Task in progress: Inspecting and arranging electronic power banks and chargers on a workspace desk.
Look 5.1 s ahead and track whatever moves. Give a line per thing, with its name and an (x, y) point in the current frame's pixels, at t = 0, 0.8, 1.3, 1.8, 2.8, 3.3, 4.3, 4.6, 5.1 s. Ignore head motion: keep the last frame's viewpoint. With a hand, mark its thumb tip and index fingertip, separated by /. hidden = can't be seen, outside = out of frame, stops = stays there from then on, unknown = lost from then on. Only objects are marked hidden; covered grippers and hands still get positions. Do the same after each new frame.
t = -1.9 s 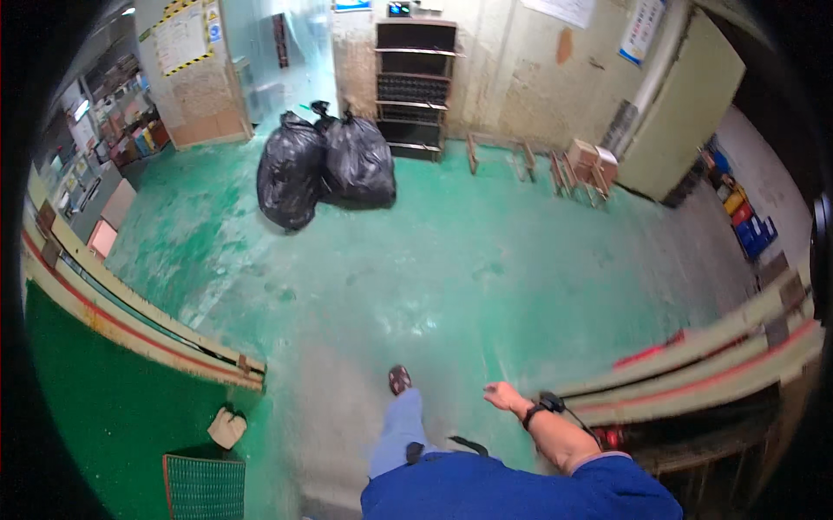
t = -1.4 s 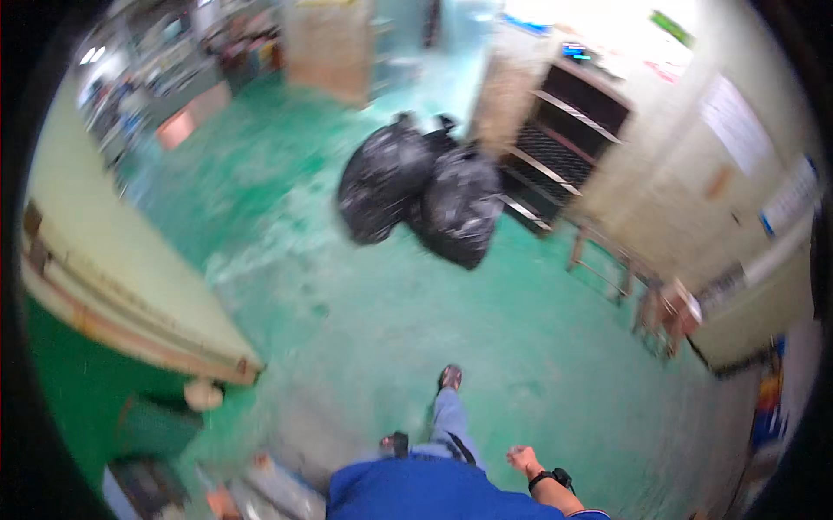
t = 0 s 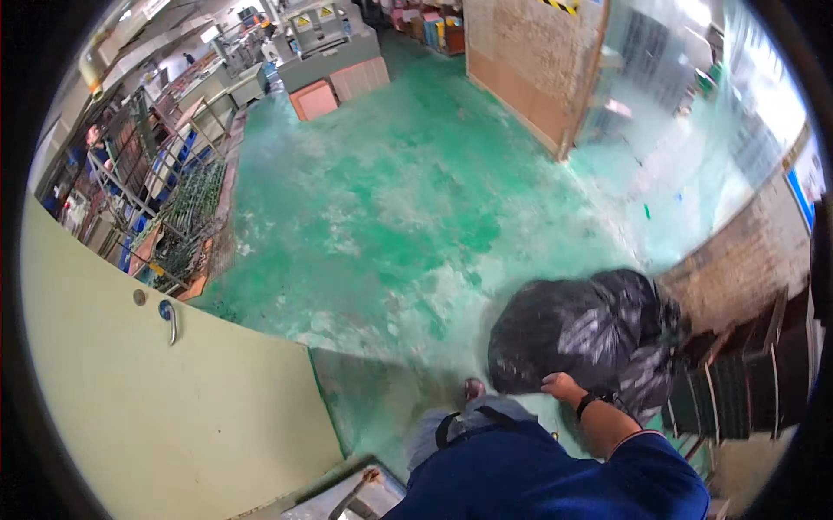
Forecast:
clear plastic strip curtain: (677, 130) (677, 130) (677, 130) (700, 91) hidden hidden hidden hidden hidden
black waist bag with strap: hidden hidden hidden hidden hidden hidden hidden (792, 255) (803, 291)
left hand: (355, 504)/(357, 507) (382, 199)/(382, 201) (521, 146)/(518, 149) (664, 119)/(669, 114) (705, 146)/(705, 146) (691, 160)/(685, 160) (780, 227)/(779, 230) (791, 247)/(789, 250) (806, 288)/(803, 291)
right hand: (542, 388)/(543, 381) (560, 262)/(561, 262) (656, 150)/(657, 155) (694, 142)/(706, 139) (711, 170)/(710, 171) (741, 199)/(740, 199) (785, 244)/(783, 246) (795, 260)/(793, 261) (803, 292)/(800, 294)

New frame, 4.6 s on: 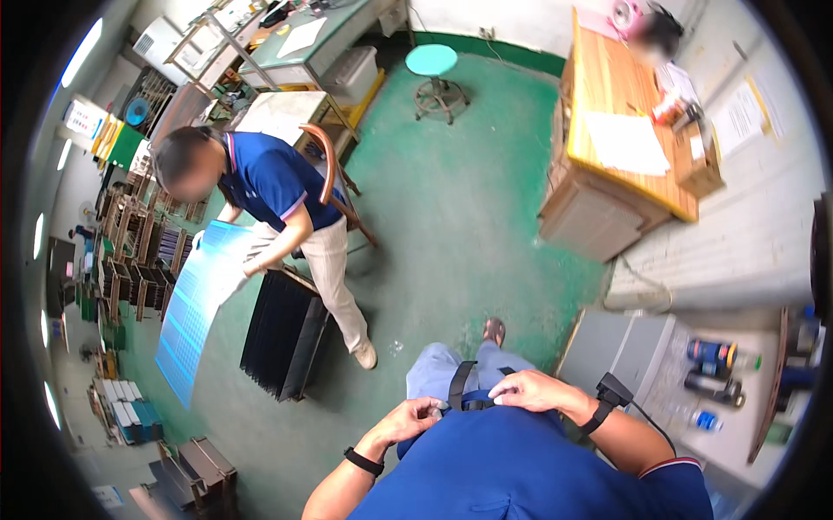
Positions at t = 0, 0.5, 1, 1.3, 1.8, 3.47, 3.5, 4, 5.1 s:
black waist bag with strap: (471, 403) (493, 198) (444, 82) (419, 45) (376, 31) (331, 33) (331, 34) (327, 6) outside
left hand: (442, 417)/(445, 407) (477, 182)/(479, 187) (433, 75)/(436, 87) (414, 41)/(413, 54) (373, 25)/(376, 37) (331, 31)/(332, 37) (331, 31)/(332, 38) (310, 59)/(317, 61) (418, 99)/(425, 104)
right hand: (501, 402)/(495, 396) (506, 211)/(503, 210) (457, 81)/(457, 91) (426, 42)/(428, 50) (380, 26)/(381, 33) (331, 27)/(334, 33) (331, 27)/(334, 33) (316, 11)/(319, 12) outside

